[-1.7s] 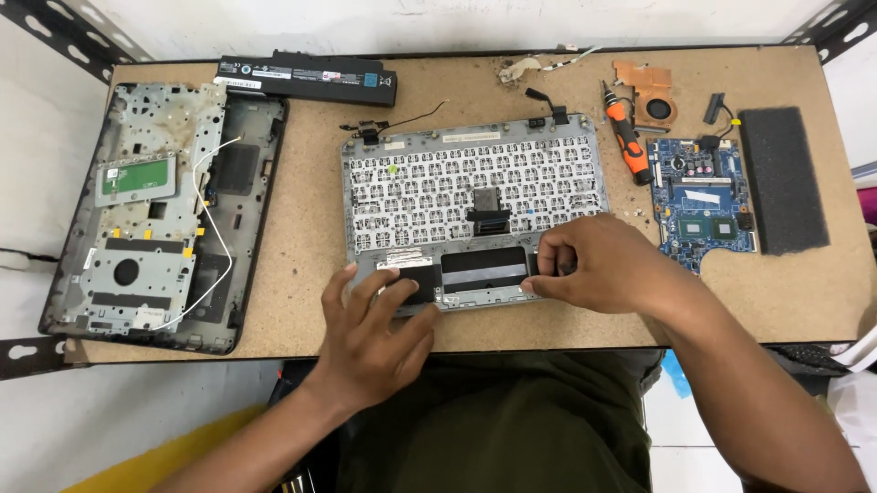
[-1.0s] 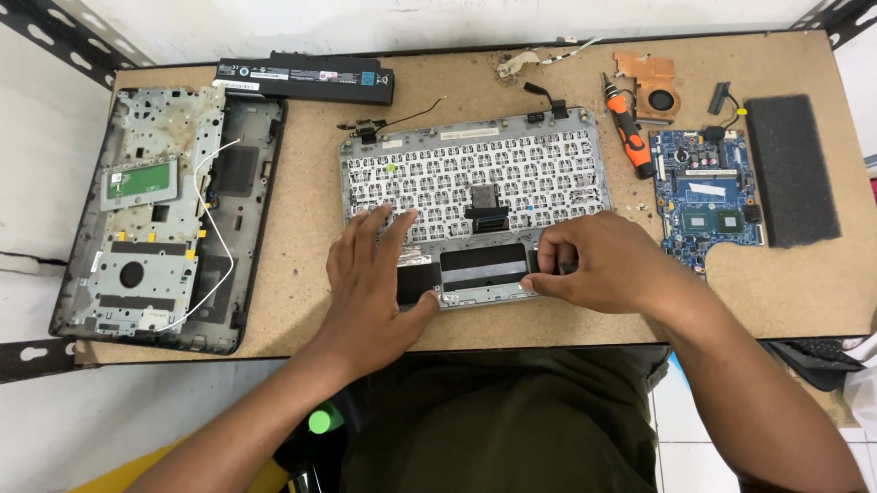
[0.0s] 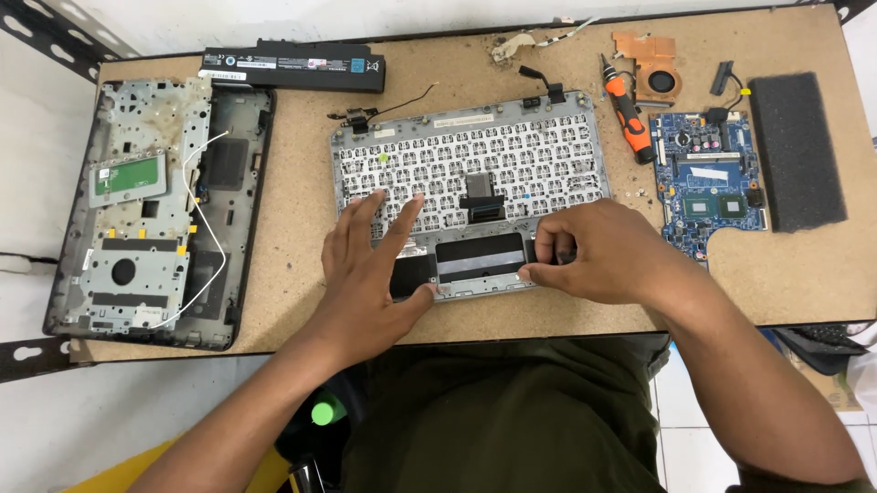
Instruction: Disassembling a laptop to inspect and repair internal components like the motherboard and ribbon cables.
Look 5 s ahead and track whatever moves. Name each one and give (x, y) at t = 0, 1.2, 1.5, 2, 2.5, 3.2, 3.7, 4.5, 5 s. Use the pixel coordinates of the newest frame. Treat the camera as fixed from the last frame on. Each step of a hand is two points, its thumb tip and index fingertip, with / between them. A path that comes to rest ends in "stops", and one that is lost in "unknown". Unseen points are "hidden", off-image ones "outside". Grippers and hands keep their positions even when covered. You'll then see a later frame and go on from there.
black cloth: (563, 246) (563, 248) (563, 248) (561, 252) (561, 252) (616, 184) (562, 136) (552, 150) (552, 150)
left hand: (430, 290)/(421, 198) (444, 283)/(436, 207) (449, 281)/(444, 207) (449, 282)/(441, 209) (453, 281)/(437, 204) (435, 169)/(425, 123) (443, 133)/(450, 123) (441, 136)/(448, 132) (443, 134)/(447, 132)
right hand: (532, 272)/(546, 271) (532, 270)/(546, 269) (529, 269)/(545, 271) (529, 273)/(546, 271) (525, 273)/(547, 271) (589, 129)/(603, 154) (514, 120)/(539, 109) (566, 117)/(558, 74) (559, 117)/(547, 89)

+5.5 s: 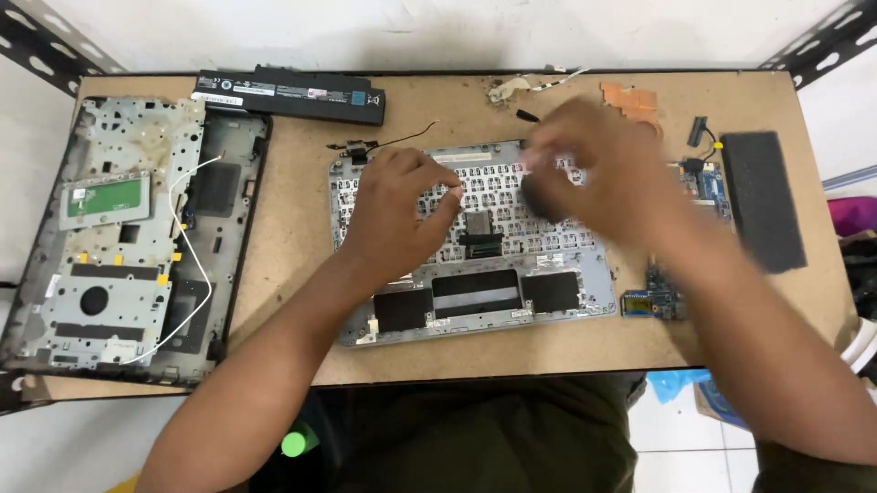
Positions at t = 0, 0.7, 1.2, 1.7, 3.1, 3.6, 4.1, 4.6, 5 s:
orange and black screwdriver: (630, 144) (650, 141) (732, 123) (666, 171) (582, 173) (608, 161) (585, 174) (718, 107) (768, 93)
black cloth: (544, 193) (544, 193) (544, 193) (544, 193) (544, 193) (544, 193) (549, 197) (681, 112) (722, 92)
left hand: (457, 190)/(457, 187) (460, 187)/(460, 185) (456, 181)/(455, 177) (456, 181)/(452, 178) (494, 225)/(498, 225) (495, 221)/(497, 224) (483, 205)/(486, 207) (474, 199)/(479, 193) (477, 204)/(478, 194)
right hand: (537, 168)/(526, 153) (670, 157)/(655, 135) (733, 112)/(722, 117) (668, 164)/(655, 162) (595, 151)/(589, 160) (619, 134)/(609, 152) (538, 223)/(558, 191) (677, 130)/(700, 141) (721, 102)/(762, 100)

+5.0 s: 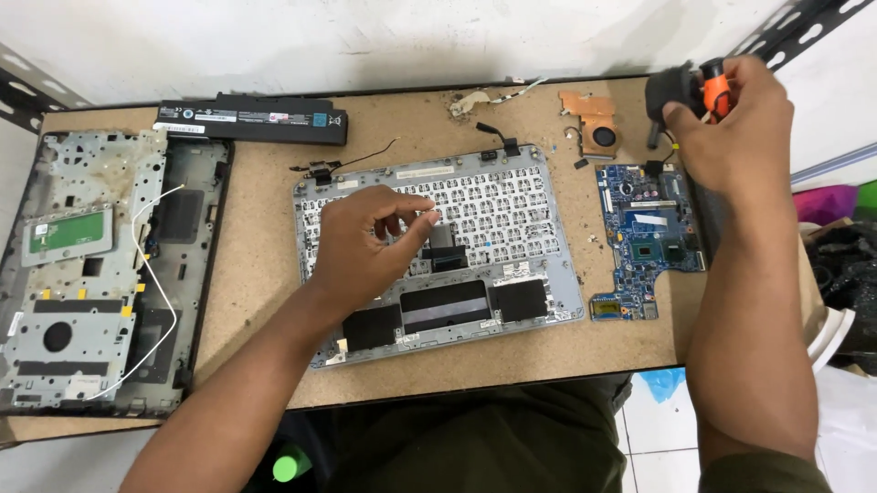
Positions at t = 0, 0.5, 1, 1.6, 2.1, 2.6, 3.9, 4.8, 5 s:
orange and black screwdriver: (714, 93) (685, 88) (715, 96) (523, 182) (518, 188) (508, 197) (511, 189) (520, 181) (527, 179)
black cloth: (671, 95) (648, 96) (637, 105) stops
left hand: (434, 217)/(436, 207) (432, 214)/(436, 204) (416, 205)/(423, 200) (422, 229)/(438, 215) (410, 216)/(426, 199) (409, 210)/(427, 196) (428, 217)/(435, 215) (386, 180)/(404, 176) (398, 189)/(401, 185)
right hand: (672, 104)/(710, 100) (651, 101)/(675, 109) (728, 38)/(689, 61) (589, 152)/(530, 166) (577, 174)/(529, 169) (550, 198)/(524, 189) (544, 181)/(517, 179) (561, 161)/(532, 167) (565, 154)/(534, 164)

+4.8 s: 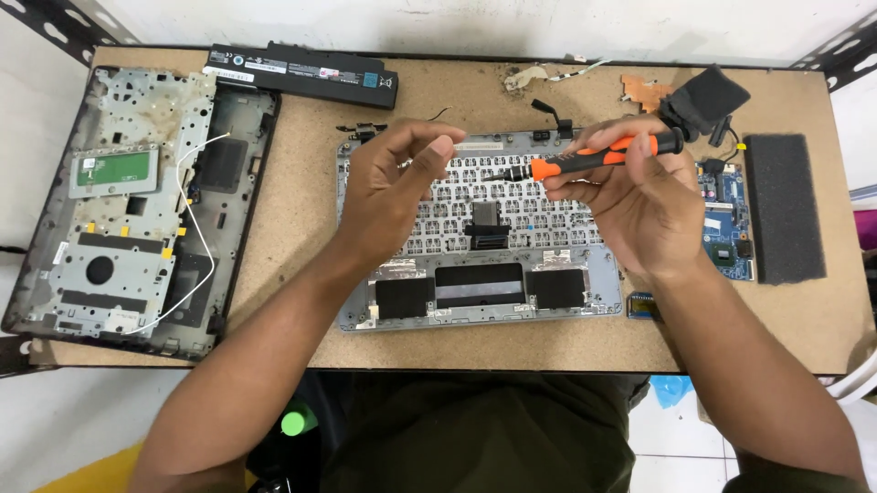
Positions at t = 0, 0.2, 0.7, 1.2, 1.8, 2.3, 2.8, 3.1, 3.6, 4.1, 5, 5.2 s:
orange and black screwdriver: (585, 160) (592, 160) (612, 149) (622, 137) (576, 220) (561, 232) (559, 238) (561, 241) (562, 246) (568, 243) (584, 215) (589, 213)
left hand: (445, 145)/(462, 143) (457, 156)/(459, 152) (464, 163)/(471, 159) (464, 140)/(467, 154) (463, 159)/(465, 171) (468, 161)/(471, 171) (472, 160)/(472, 172) (467, 162)/(471, 171) (470, 173)/(471, 179) (491, 211)/(495, 205) (525, 278)/(512, 264) (527, 271)/(518, 260)
right hand: (634, 143)/(600, 147) (639, 136)/(602, 144) (664, 109)/(620, 129) (659, 94)/(626, 120) (577, 201)/(568, 218) (550, 228)/(546, 239) (548, 237)/(546, 249) (551, 240)/(547, 248) (553, 245)/(548, 252) (564, 235)/(556, 249) (598, 189)/(577, 207) (607, 184)/(583, 201)

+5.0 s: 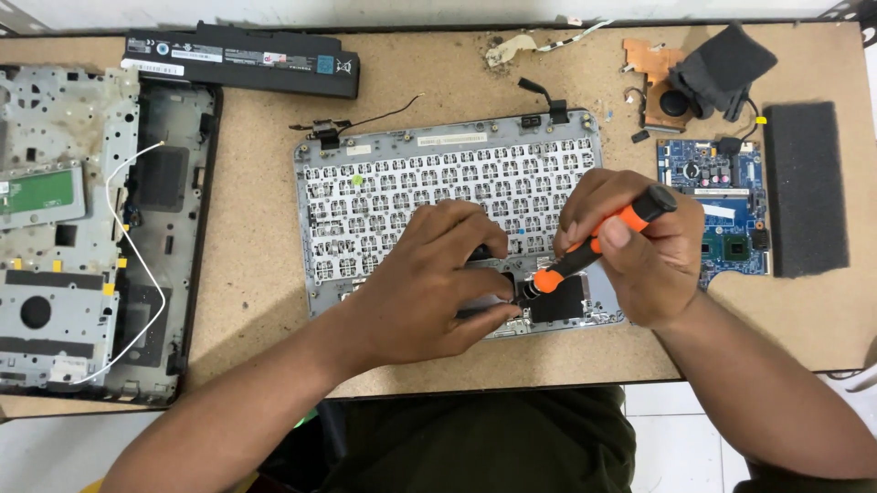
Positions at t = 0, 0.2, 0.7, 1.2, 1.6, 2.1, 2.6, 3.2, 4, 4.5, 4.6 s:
orange and black screwdriver: (586, 251) (592, 249) (625, 231) (625, 238) (632, 233) (630, 226) (622, 225) (620, 226) (599, 246) (574, 272) (585, 266)
left hand: (519, 315)/(503, 297) (520, 308)/(509, 294) (516, 291)/(523, 276) (517, 286)/(520, 274) (516, 276)/(522, 264) (483, 244)/(495, 250) (469, 231)/(484, 239) (465, 223)/(485, 228) (456, 214)/(464, 227) (453, 208)/(458, 221) (459, 213)/(467, 225)
right hand: (604, 222)/(577, 237) (614, 217)/(584, 231) (671, 197)/(632, 213) (676, 213)/(627, 221) (694, 203)/(639, 215) (715, 215)/(657, 210) (701, 224)/(646, 211) (691, 234)/(638, 216) (667, 281)/(615, 244) (615, 323)/(588, 278) (626, 314)/(606, 279)

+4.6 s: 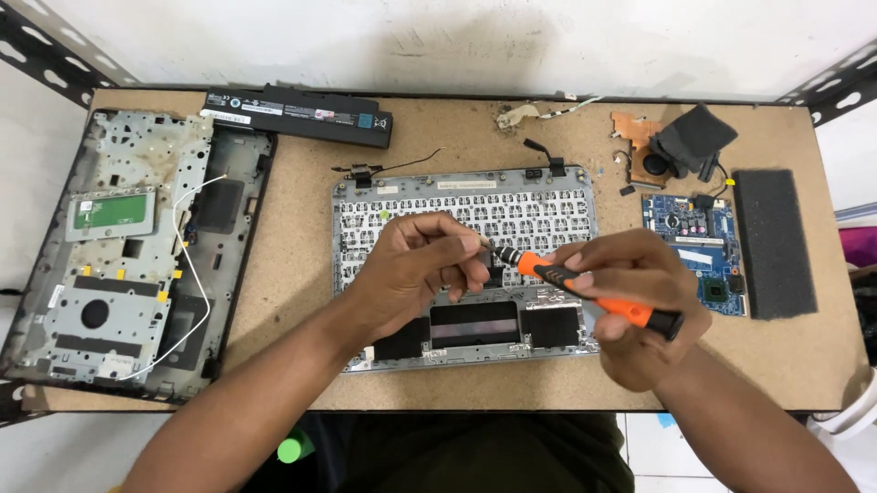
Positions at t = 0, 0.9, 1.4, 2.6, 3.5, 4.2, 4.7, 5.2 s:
orange and black screwdriver: (575, 285) (573, 324) (584, 312) (624, 301) (585, 313) (558, 316) (552, 319) (554, 328)
left hand: (474, 243)/(480, 253) (535, 341)/(528, 337) (533, 331)/(532, 332) (525, 311)/(530, 318) (518, 312)/(524, 300) (510, 338)/(526, 297) (513, 344)/(526, 296) (512, 347)/(526, 297)
right hand: (608, 324)/(592, 296) (554, 342)/(551, 320) (563, 330)/(562, 311) (647, 313)/(624, 302) (576, 324)/(564, 316) (537, 332)/(539, 325) (529, 333)/(535, 323) (520, 353)/(533, 329)

